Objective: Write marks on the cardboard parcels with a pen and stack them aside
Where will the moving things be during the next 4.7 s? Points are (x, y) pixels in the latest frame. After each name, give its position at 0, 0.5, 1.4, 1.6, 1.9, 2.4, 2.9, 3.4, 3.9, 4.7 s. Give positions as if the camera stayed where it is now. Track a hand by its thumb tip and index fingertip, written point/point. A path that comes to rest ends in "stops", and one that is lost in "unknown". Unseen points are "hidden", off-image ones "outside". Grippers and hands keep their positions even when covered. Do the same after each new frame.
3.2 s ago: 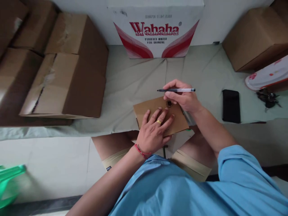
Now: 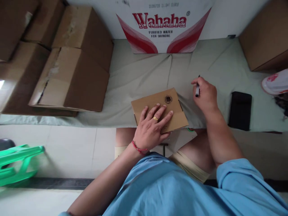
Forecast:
black and white pen: (198, 87) (198, 95) stops
black smartphone: (240, 110) (240, 110) (237, 110) (237, 117) (221, 123) (176, 116) (175, 117) (255, 115) (250, 111) (252, 116)
right hand: (192, 83)/(190, 84) (216, 101)/(224, 89) (227, 120)/(247, 120) (226, 125)/(245, 122) (216, 131)/(225, 120) (169, 131)/(187, 113) (169, 130)/(186, 113) (237, 120)/(262, 119) (234, 118)/(255, 115) (221, 125)/(220, 122)

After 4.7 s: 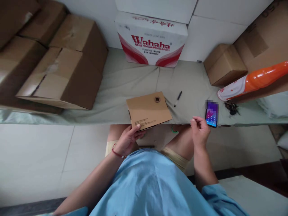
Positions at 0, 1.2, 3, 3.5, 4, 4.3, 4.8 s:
small cardboard parcel with round logo: (148, 112) (217, 61) stops
long taped cardboard parcel: (16, 19) (16, 19) (16, 19) (113, 94) (140, 115) (158, 123) (165, 129)
left hand: (142, 125)/(142, 124) (137, 126)/(134, 130) unknown
right hand: (193, 119)/(193, 117) (214, 65)/(235, 59) (163, 115)/(160, 114) (163, 115)/(160, 113) (180, 111)/(173, 110) (200, 127)/(183, 119) (190, 124)/(184, 122)

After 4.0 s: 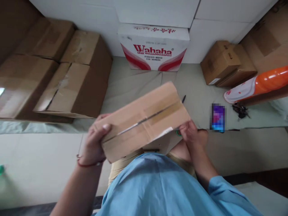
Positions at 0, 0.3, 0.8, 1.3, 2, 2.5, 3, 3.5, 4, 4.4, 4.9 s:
long taped cardboard parcel: (145, 122) (162, 131) (170, 136) (163, 134) (168, 136) (172, 129) (168, 130) (165, 131) (175, 134) (180, 144) (155, 136)
right hand: (185, 117)/(178, 116) (207, 134)/(188, 125) (195, 130)/(190, 128) (205, 147)/(194, 127) (200, 153)/(203, 130) (202, 139)/(201, 138) (201, 137)/(197, 142) (204, 140)/(197, 140) (223, 137)/(203, 133) (219, 135)/(201, 130) (188, 138)/(183, 135)

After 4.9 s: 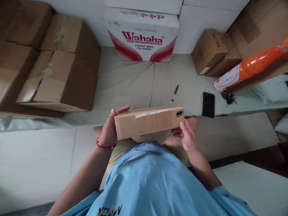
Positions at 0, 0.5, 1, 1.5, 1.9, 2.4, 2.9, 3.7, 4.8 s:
black and white pen: (175, 92) (175, 92) (175, 93) (186, 94) (189, 101) (182, 106) (176, 105) (179, 105) (173, 106)
long taped cardboard parcel: (149, 122) (140, 113) stops
left hand: (113, 107)/(129, 108) (103, 107)/(99, 106) (159, 118)/(163, 114) (162, 119)/(164, 113) stops
right hand: (181, 121)/(176, 121) (176, 114)/(171, 114) (178, 97)/(174, 91) (182, 94)/(186, 96) (189, 101)/(187, 99) (172, 104)/(172, 104) (167, 103)/(167, 105) (174, 104)/(173, 105) (168, 106)/(168, 108)

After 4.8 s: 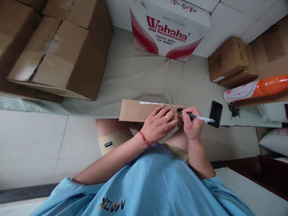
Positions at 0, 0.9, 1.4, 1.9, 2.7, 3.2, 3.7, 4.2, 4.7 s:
black and white pen: (197, 116) (203, 115) (197, 113) (192, 105) stops
black smartphone: (216, 114) (216, 114) (216, 114) (216, 114) (213, 113) (206, 123) (189, 122) (178, 125) (205, 115)
left hand: (175, 122)/(177, 118) (175, 122)/(177, 118) (173, 123)/(176, 119) (172, 119)/(172, 119) (150, 108)/(150, 105) (149, 108)/(151, 105) (150, 108)/(151, 104) (150, 109)/(152, 104) (159, 123)/(153, 106)
right hand: (184, 112)/(182, 114) (191, 111)/(189, 112) (192, 109)/(191, 106) (200, 112)/(206, 105) (205, 116)/(217, 118) (199, 127)/(207, 123) (177, 132)/(196, 120) (167, 135)/(186, 122) (193, 120)/(210, 116)

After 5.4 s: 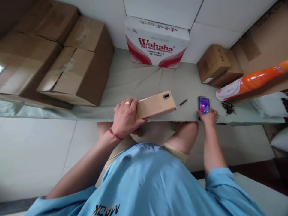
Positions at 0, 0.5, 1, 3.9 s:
long taped cardboard parcel: (149, 107) (163, 100) (205, 72) (201, 67)
left hand: (146, 117)/(139, 103) (158, 104)/(161, 108) (147, 117)/(144, 121) unknown
right hand: (198, 111)/(209, 108) (178, 125)/(180, 109) (203, 85)/(216, 76) (161, 114)/(158, 112)

